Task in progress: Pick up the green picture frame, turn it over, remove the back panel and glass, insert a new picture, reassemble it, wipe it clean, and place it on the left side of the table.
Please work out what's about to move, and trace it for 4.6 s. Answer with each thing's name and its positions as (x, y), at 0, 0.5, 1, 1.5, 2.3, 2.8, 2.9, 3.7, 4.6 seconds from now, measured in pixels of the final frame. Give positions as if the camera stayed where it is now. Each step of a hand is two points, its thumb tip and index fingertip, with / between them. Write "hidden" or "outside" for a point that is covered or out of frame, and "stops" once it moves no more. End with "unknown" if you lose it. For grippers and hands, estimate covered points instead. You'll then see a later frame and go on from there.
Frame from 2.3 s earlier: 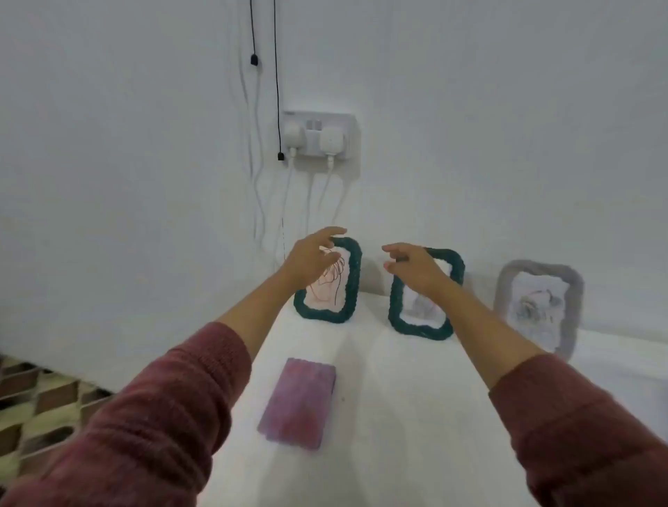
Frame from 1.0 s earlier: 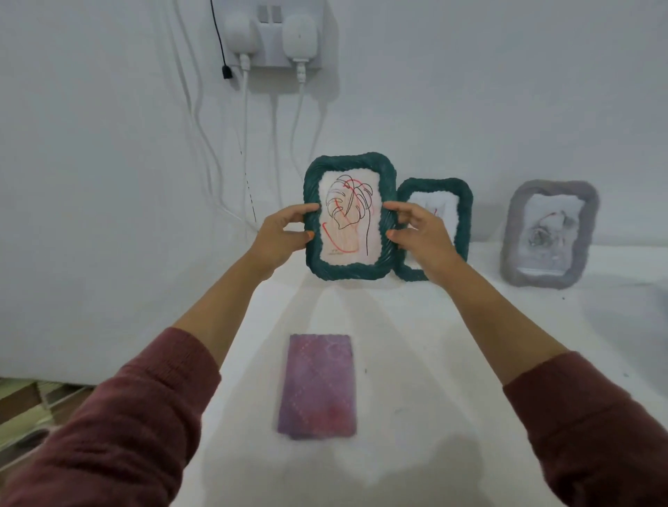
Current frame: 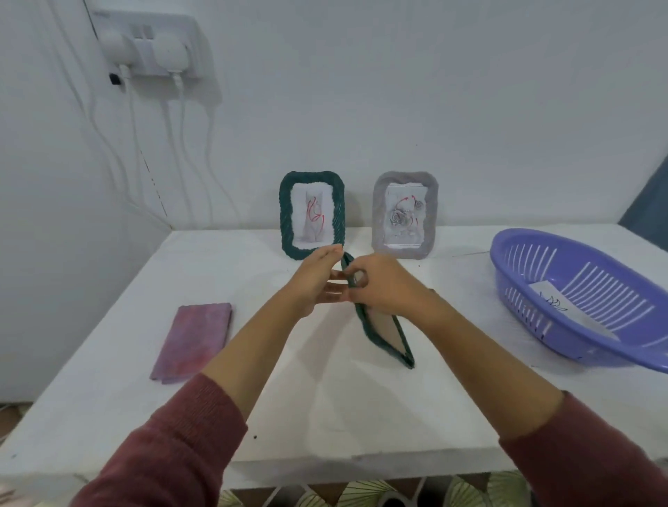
green picture frame: (378, 319) (360, 330) stops
brown cardboard back panel: (386, 329) (358, 330) stops
left hand: (344, 251)/(346, 252) (318, 317)/(333, 301) (324, 287)/(329, 287) (331, 290)/(331, 291) (329, 312)/(327, 314) (335, 378)/(337, 359) (334, 377)/(336, 359) (332, 377)/(338, 371) (320, 321)/(330, 322)
right hand: (347, 289)/(344, 273) (374, 357)/(366, 341) (387, 289)/(382, 288) (380, 292)/(378, 292) (387, 316)/(388, 313) (394, 379)/(393, 361) (394, 377)/(390, 361) (397, 376)/(393, 372) (391, 321)/(388, 320)

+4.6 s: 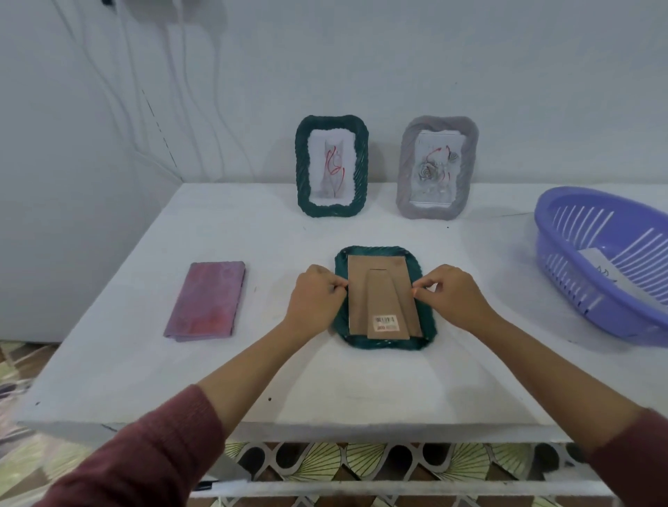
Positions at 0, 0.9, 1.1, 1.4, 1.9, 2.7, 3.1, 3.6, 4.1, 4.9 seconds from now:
brown cardboard back panel: (382, 296) (382, 293) (382, 293) (380, 291) (308, 273) (306, 304) (295, 297) stops
leaf drawing print: hidden hidden hidden hidden (381, 295) (381, 295) (382, 294) (383, 292) (400, 271) (542, 298)
purple plastic basket: (612, 263) (612, 263) (612, 263) (612, 263) (612, 263) (612, 263) (612, 263) (612, 263) (612, 263) (624, 270)
left hand: (338, 284)/(348, 285) (350, 272)/(360, 271) (355, 279)/(353, 270) (354, 283)/(356, 262) (281, 269)/(286, 249) (319, 269)/(321, 281) (357, 285)/(347, 281) (364, 283)/(353, 269) (378, 249)/(381, 234) (526, 283)/(514, 271)
right hand: (415, 287)/(411, 286) (412, 290)/(409, 283) (414, 290)/(411, 283) (413, 285)/(409, 275) (404, 293)/(400, 279) (405, 294)/(401, 278) (405, 295)/(402, 278) (403, 295)/(401, 279) (470, 250)/(467, 230) (582, 262)/(567, 235)

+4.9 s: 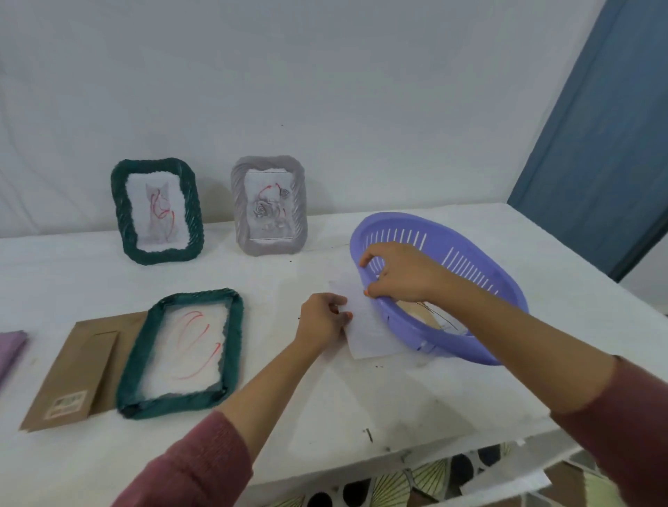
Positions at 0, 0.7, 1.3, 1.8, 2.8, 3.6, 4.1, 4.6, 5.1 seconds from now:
brown cardboard back panel: (86, 368) (86, 368) (86, 368) (86, 368) (86, 368) (86, 368) (86, 368) (100, 366) (63, 358)
flower drawing print: (423, 312) (415, 307) (425, 302) (309, 248) (193, 345) stops
left hand: (347, 312)/(342, 300) (375, 278)/(364, 255) (377, 277)/(367, 259) (296, 240)/(315, 247) (154, 338)/(156, 320) (156, 354)/(155, 330) (156, 353)/(157, 328) (114, 366)/(108, 329) (62, 353)/(60, 320)
right hand: (363, 289)/(356, 263) (426, 318)/(443, 295) (454, 282)/(452, 276) (284, 258)/(296, 275) (223, 320)/(230, 321) (224, 333)/(224, 320) (221, 335)/(223, 320) (222, 337)/(222, 322) (221, 327)/(220, 315)

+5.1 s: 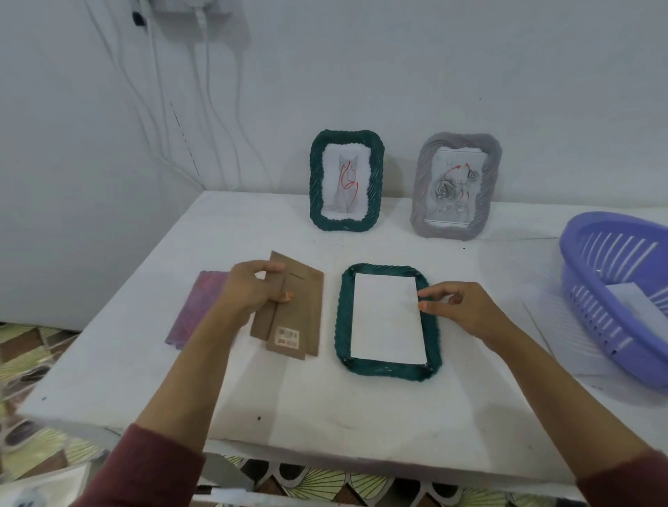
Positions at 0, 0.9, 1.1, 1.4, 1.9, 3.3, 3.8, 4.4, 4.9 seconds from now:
brown cardboard back panel: (289, 304) (390, 313) (390, 313) (390, 315) stops
left hand: (290, 299)/(284, 271) (389, 298)/(368, 294) (388, 300)/(366, 292) (387, 303)/(364, 298) (387, 305)/(361, 304) (358, 357)/(363, 348) (347, 362)/(345, 352) (358, 353)/(349, 358) (355, 349)/(350, 352)
right hand: (418, 305)/(416, 293) (417, 306)/(417, 297) (416, 306)/(418, 297) (416, 306)/(417, 296) (419, 300)/(420, 296) (423, 375)/(416, 357) (416, 368)/(424, 364) (428, 368)/(440, 374) (429, 363)/(432, 364)

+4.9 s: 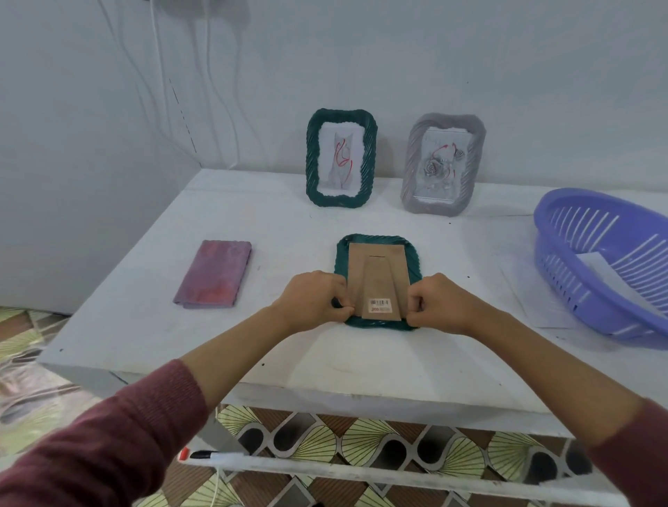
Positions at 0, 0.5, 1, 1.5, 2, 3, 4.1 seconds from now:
green picture frame: (378, 281) (381, 282) (379, 291) (379, 292) (378, 293) (380, 286) (399, 257)
brown cardboard back panel: (378, 281) (378, 281) (378, 281) (378, 281) (378, 281) (378, 284) (396, 262)
left hand: (350, 306)/(345, 311) (336, 245)/(345, 244) (353, 239)/(352, 235) (352, 241)/(354, 246) (348, 247)/(351, 247) (344, 276)/(339, 283) (363, 215)/(367, 197)
right hand: (415, 318)/(418, 319) (416, 253)/(412, 249) (402, 240)/(400, 239) (404, 242)/(399, 248) (405, 248)/(398, 247) (406, 277)/(415, 290) (386, 230)/(380, 222)

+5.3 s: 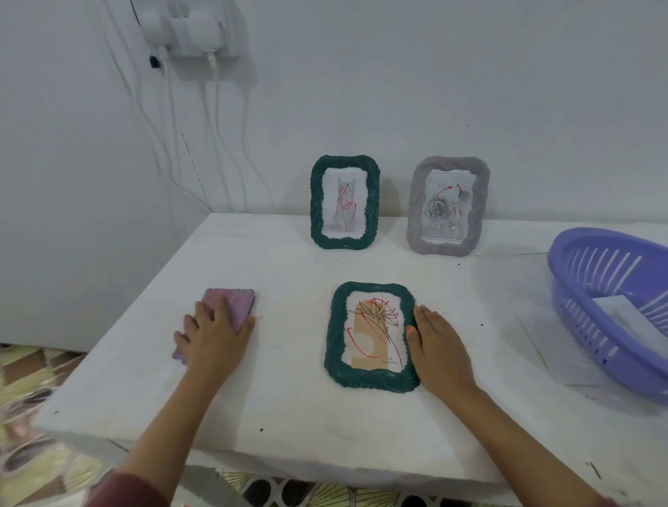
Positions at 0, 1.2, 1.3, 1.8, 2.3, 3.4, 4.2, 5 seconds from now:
folded pink-purple cloth: (219, 319) (432, 282) (406, 273) (384, 329) (382, 344) (383, 326) (400, 351) (385, 310)
left hand: (249, 319)/(218, 302) (349, 289)/(344, 269) (339, 302)/(337, 282) (337, 309)/(341, 285) (337, 307)/(339, 284) (338, 309)/(341, 285) (338, 307)/(339, 285) (380, 289)/(378, 261)
right hand: (410, 324)/(417, 302) (421, 266)/(429, 253) (386, 273)/(391, 261) (367, 353)/(356, 323) (365, 365)/(351, 341) (382, 338)/(364, 315) (402, 357)/(382, 341) (423, 271)/(359, 281)

